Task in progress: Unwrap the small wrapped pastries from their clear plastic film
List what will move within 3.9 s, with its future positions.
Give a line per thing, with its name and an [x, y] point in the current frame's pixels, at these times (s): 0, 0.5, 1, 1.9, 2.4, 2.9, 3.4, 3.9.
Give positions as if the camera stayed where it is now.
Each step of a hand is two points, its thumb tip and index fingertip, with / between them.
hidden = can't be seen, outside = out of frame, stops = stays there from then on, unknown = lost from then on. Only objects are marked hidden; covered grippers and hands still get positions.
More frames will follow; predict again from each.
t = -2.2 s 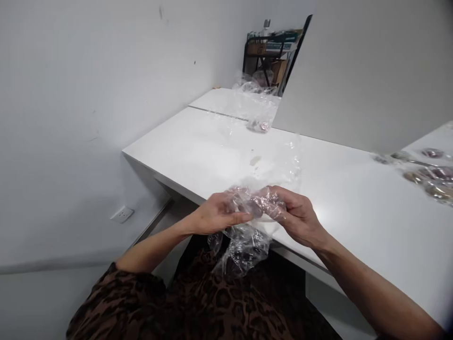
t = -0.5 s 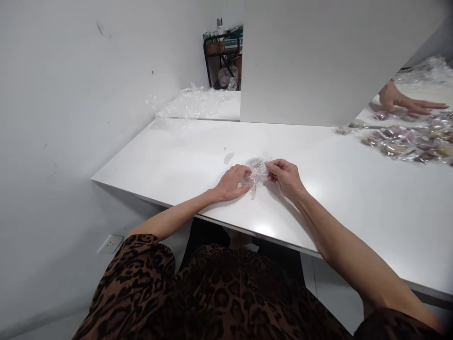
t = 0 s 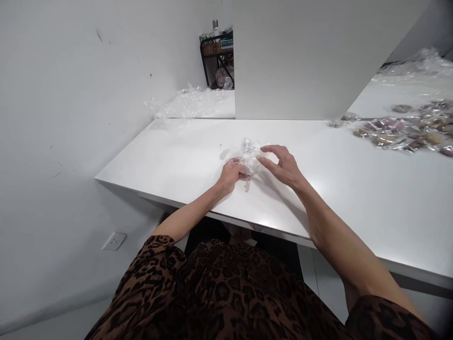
clear plastic film: [247, 158] [232, 162] [253, 186] [250, 143] [229, 149] [232, 120] [184, 154] [173, 183]
round pink pastry: hidden [232, 159] [235, 162] [241, 168] [241, 168] [241, 168] [235, 168] [204, 184]
round brown pastry: hidden hidden hidden [229, 172] [229, 172] [229, 172] [229, 172] [217, 182]
left hand: [247, 166]/[243, 160] [230, 153]/[228, 155] [256, 176]/[248, 173] [242, 129]/[235, 135] [213, 91]/[221, 106] [195, 62]/[215, 73] [112, 100]/[142, 107] [134, 142]/[151, 153]
right hand: [257, 159]/[258, 152] [249, 190]/[249, 193] [246, 168]/[250, 163] [295, 133]/[293, 132] [265, 152]/[266, 151] [260, 159]/[261, 160] [238, 163]/[239, 158] [223, 175]/[233, 172]

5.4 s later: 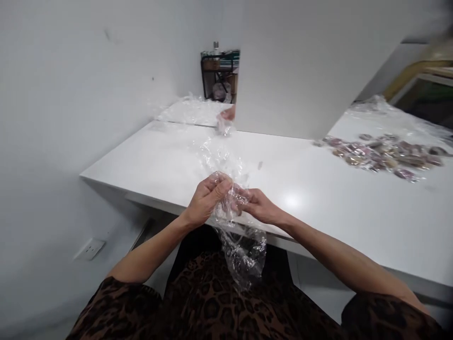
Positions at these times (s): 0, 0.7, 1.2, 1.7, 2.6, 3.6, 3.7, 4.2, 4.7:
clear plastic film: [232, 210] [185, 99] hidden hidden hidden hidden hidden hidden hidden
clear plastic film: [225, 126] [225, 126] [232, 130] [234, 135] [249, 163] [254, 147] [247, 147] [245, 159] [257, 174]
round pink pastry: hidden hidden hidden hidden hidden hidden hidden [240, 144] [259, 166]
left hand: [230, 178]/[231, 186] [187, 98]/[190, 106] [228, 132]/[230, 130] [233, 145]/[231, 135] [250, 156]/[242, 162] [245, 159]/[241, 163] [237, 156]/[235, 159] [239, 148]/[233, 154] [260, 174]/[251, 166]
right hand: [232, 204]/[229, 204] [251, 167]/[252, 161] [247, 168]/[247, 165] [250, 167]/[252, 164] [255, 163]/[257, 164] [262, 159]/[267, 164] [261, 160]/[267, 164] [267, 154]/[264, 161] [256, 161]/[267, 165]

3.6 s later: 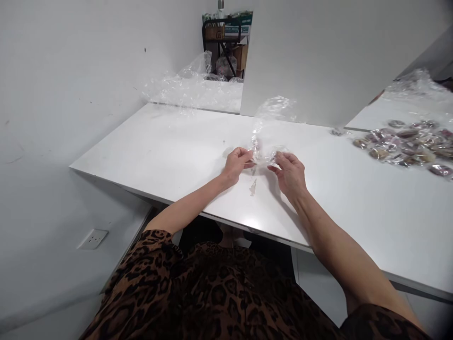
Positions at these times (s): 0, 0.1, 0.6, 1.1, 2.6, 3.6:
clear plastic film: [265, 137] [257, 137] [254, 152] [266, 169] [263, 175] [254, 184]
round pink pastry: hidden hidden [248, 133] [269, 160] [263, 171] [263, 171]
left hand: [253, 151]/[248, 156] [243, 147]/[241, 151] [246, 138]/[239, 145] [270, 170]/[260, 159] [244, 139]/[240, 148] [225, 157]/[227, 164]
right hand: [275, 152]/[279, 157] [273, 154]/[279, 157] [281, 146]/[275, 154] [267, 155]/[278, 158] [274, 164]/[277, 149] [315, 171]/[313, 162]

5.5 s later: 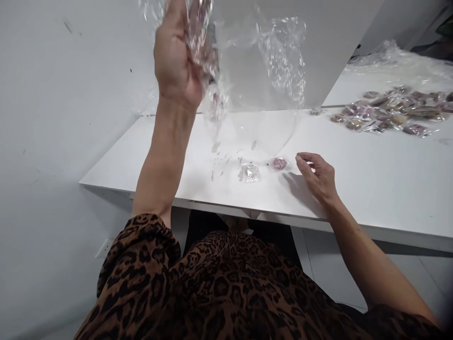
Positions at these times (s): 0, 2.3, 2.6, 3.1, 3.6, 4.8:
clear plastic film: hidden [213, 109] [213, 109] [216, 114] [231, 125] [254, 142]
right hand: [296, 159]/[294, 155] [322, 131]/[331, 124] [317, 152]/[318, 147] unknown

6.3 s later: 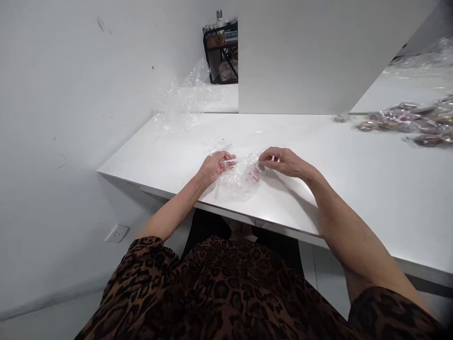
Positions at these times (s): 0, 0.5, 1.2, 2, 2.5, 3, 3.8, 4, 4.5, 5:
clear plastic film: [242, 172] [230, 167] [236, 175] [235, 173] [229, 141] [223, 102] [242, 159] [244, 179] [193, 144] [175, 115]
round pink pastry: [254, 175] [235, 172] stops
round dark pastry: hidden hidden [250, 168] [249, 168] [256, 163] [258, 181] [289, 149] [271, 153] [278, 153] [291, 151]
left hand: [227, 152]/[229, 156] [202, 148]/[215, 151] [210, 157]/[208, 159] [206, 156]/[208, 152] [202, 100]/[213, 90] [207, 71]/[224, 47] [191, 96]/[200, 78] [231, 155]/[230, 135] [178, 119]/[179, 127] [216, 132]/[210, 128]
right hand: [260, 164]/[260, 165] [262, 157]/[254, 153] [289, 188]/[282, 187] [254, 175]/[252, 168] [279, 158]/[278, 155] [254, 185]/[252, 179] [282, 137]/[283, 134] [260, 147]/[266, 142] [272, 150]/[278, 141] [279, 155]/[286, 146]

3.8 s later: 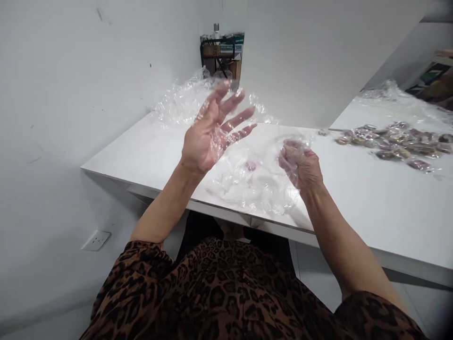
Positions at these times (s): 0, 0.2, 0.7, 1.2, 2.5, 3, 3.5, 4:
clear plastic film: [251, 161] [253, 179] [195, 145] [178, 114] hidden hidden hidden hidden
round dark pastry: [289, 154] [276, 156] [277, 157] [285, 157] hidden hidden hidden hidden
film-wrapped pastry bundle: hidden [231, 118] [231, 118] [231, 118] [231, 118] [229, 119] [233, 126] [271, 148]
left hand: [218, 96]/[227, 81] [246, 155]/[241, 137] [183, 119]/[183, 127] [219, 135]/[212, 131] [267, 166]/[270, 162] [261, 170]/[271, 169] [262, 171]/[271, 171] [254, 138]/[261, 147]
right hand: [286, 143]/[285, 140] [269, 150]/[273, 145] [274, 154]/[278, 147] [275, 159]/[281, 152] [332, 123]/[337, 129] [233, 122]/[235, 117] [233, 133]/[239, 126] [271, 156]/[280, 156]

